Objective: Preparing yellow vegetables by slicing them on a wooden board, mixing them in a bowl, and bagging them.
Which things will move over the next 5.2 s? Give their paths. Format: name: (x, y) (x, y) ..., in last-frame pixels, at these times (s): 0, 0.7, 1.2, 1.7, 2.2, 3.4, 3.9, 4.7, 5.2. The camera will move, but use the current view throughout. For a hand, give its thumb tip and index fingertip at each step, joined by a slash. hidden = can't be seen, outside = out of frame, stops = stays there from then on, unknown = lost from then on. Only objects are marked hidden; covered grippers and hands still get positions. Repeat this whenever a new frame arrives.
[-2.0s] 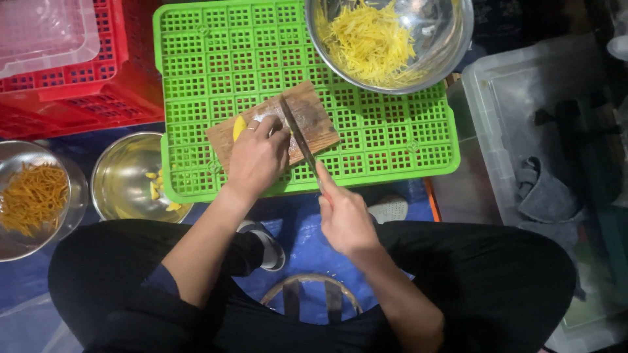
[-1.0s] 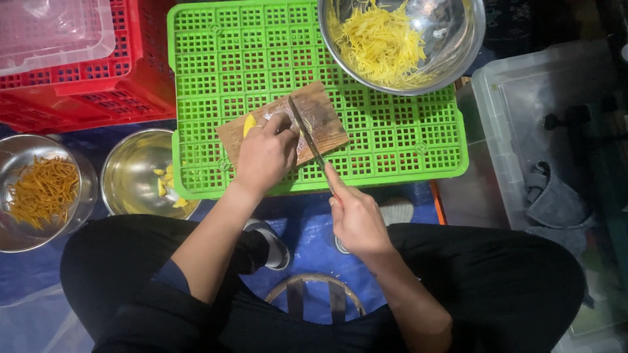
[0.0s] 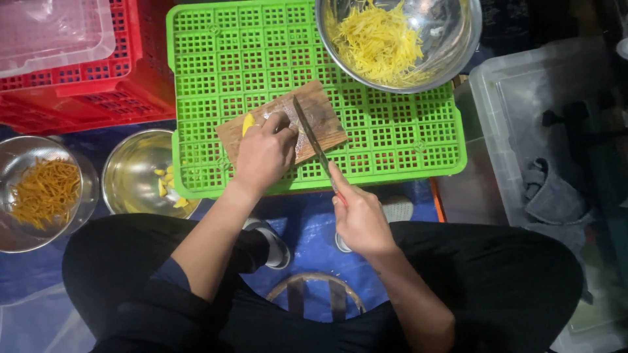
left hand: (294, 137)/(297, 133) (294, 136)/(296, 133) (294, 136)/(294, 133) (294, 138)/(297, 133) (293, 140)/(296, 133) (293, 142)/(296, 137) (293, 141)/(295, 137) (293, 137)/(294, 137) (292, 131)/(309, 110)
right hand: (339, 201)/(331, 163) (334, 195)/(324, 159) (345, 197)/(336, 158) (346, 198)/(340, 159) (336, 202)/(327, 165) (341, 201)/(332, 162) (339, 201)/(328, 163) (345, 203)/(335, 163) (345, 212)/(331, 184)

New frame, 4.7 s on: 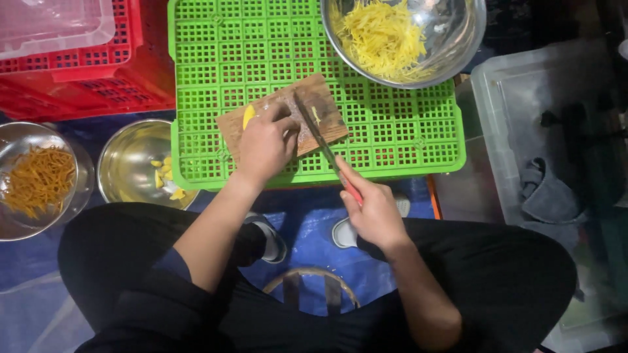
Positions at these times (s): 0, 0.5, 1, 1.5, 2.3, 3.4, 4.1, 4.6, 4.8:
red-handled knife: (325, 150) (322, 157) (337, 158) (336, 156) (340, 155) (433, 93) (358, 149) (332, 164) (334, 163)
bunch of thin yellow vegetable strips: hidden (314, 116) (318, 122) (310, 114) (318, 116) outside hidden hidden hidden
yellow vegetable chunk: (248, 116) hidden hidden hidden hidden hidden (253, 116) (293, 113) (305, 116)
left hand: (295, 130)/(296, 131) (294, 124)/(312, 103) (285, 125)/(307, 122) (294, 108)/(304, 111) (285, 122)/(306, 117) (381, 1)/outside (252, 123)/(250, 110) (297, 125)/(293, 108) (308, 125)/(305, 117)
right hand: (346, 196)/(337, 156) (346, 206)/(332, 178) (350, 201)/(336, 176) (353, 201)/(338, 179) (358, 198)/(344, 176) (441, 133)/(439, 100) (370, 193)/(377, 152) (350, 211)/(347, 170) (353, 207)/(351, 166)

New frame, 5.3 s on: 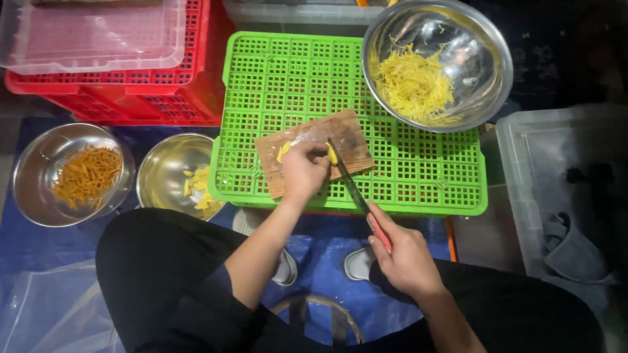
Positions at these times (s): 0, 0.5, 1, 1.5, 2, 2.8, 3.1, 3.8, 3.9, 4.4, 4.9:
red-handled knife: (356, 194) (350, 190) (353, 191) (353, 190) (350, 191) (353, 190) (355, 190) (361, 192) (363, 194) (341, 210) (304, 205)
yellow vegetable chunk: (332, 154) (284, 132) (264, 164) (282, 166) (189, 161) hidden hidden hidden hidden hidden hidden
left hand: (326, 157)/(328, 149) (295, 144)/(283, 129) (267, 171)/(271, 162) (281, 175)/(278, 170) (190, 174)/(185, 161) (290, 160)/(278, 154) (291, 156)/(287, 156) (399, 74)/(417, 65) (406, 81)/(415, 76) (294, 175)/(281, 166) (284, 173)/(273, 173)
right hand: (372, 239)/(370, 200) (368, 234)/(365, 195) (370, 237)/(366, 199) (370, 236)/(367, 197) (369, 236)/(366, 198) (370, 239)/(368, 199) (372, 238)/(368, 199) (377, 234)/(374, 198) (378, 234)/(373, 198) (357, 250)/(358, 216) (309, 240)/(317, 208)

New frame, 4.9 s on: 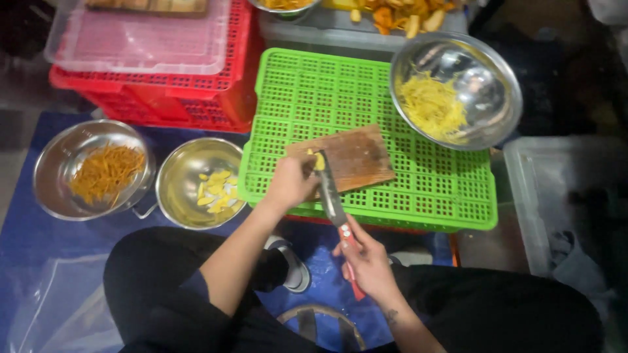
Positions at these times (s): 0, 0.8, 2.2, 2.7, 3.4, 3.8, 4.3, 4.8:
red-handled knife: (336, 209) (235, 199) (279, 193) (362, 198) (352, 196) stops
yellow vegetable slices: (318, 161) (194, 154) hidden (329, 164) stops
left hand: (316, 178)/(307, 177) (204, 157)/(189, 142) (175, 165)/(177, 162) (329, 160)/(328, 164) (333, 175)/(333, 167) (330, 177)/(332, 173) stops
right hand: (341, 242)/(347, 213) (259, 233)/(253, 199) (299, 230)/(297, 196) (377, 240)/(378, 208) (370, 242)/(365, 207) (367, 237)/(361, 203) (372, 242)/(363, 208) (371, 237)/(363, 202)

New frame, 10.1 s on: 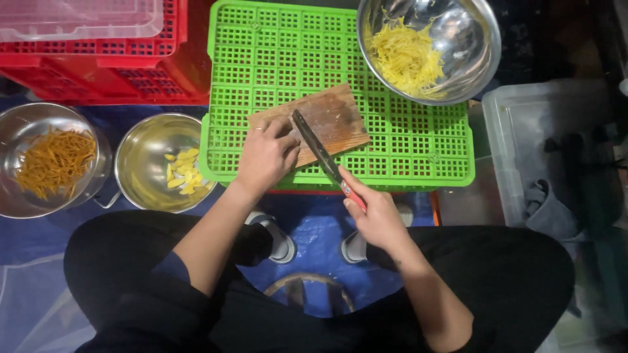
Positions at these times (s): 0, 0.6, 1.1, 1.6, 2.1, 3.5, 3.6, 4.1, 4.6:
red-handled knife: (329, 165) (327, 168) (327, 162) (312, 168) (332, 176) (347, 166) (348, 163) (417, 90) (448, 84)
yellow vegetable slices: hidden hidden hidden hidden (313, 146) (327, 139) (329, 136) (390, 35) (427, 34)
left hand: (299, 148)/(297, 146) (297, 148)/(299, 141) (298, 148)/(301, 143) (269, 130)/(277, 127) (288, 141)/(310, 138) (288, 142)/(312, 132) (293, 140)/(311, 133) (386, 91)/(394, 73) (423, 25)/(429, 19)
right hand: (347, 204)/(340, 168) (349, 210)/(339, 175) (343, 200)/(335, 163) (337, 213)/(326, 184) (351, 220)/(337, 199) (371, 207)/(354, 186) (372, 203)/(355, 182) (435, 147)/(421, 122) (461, 133)/(443, 107)

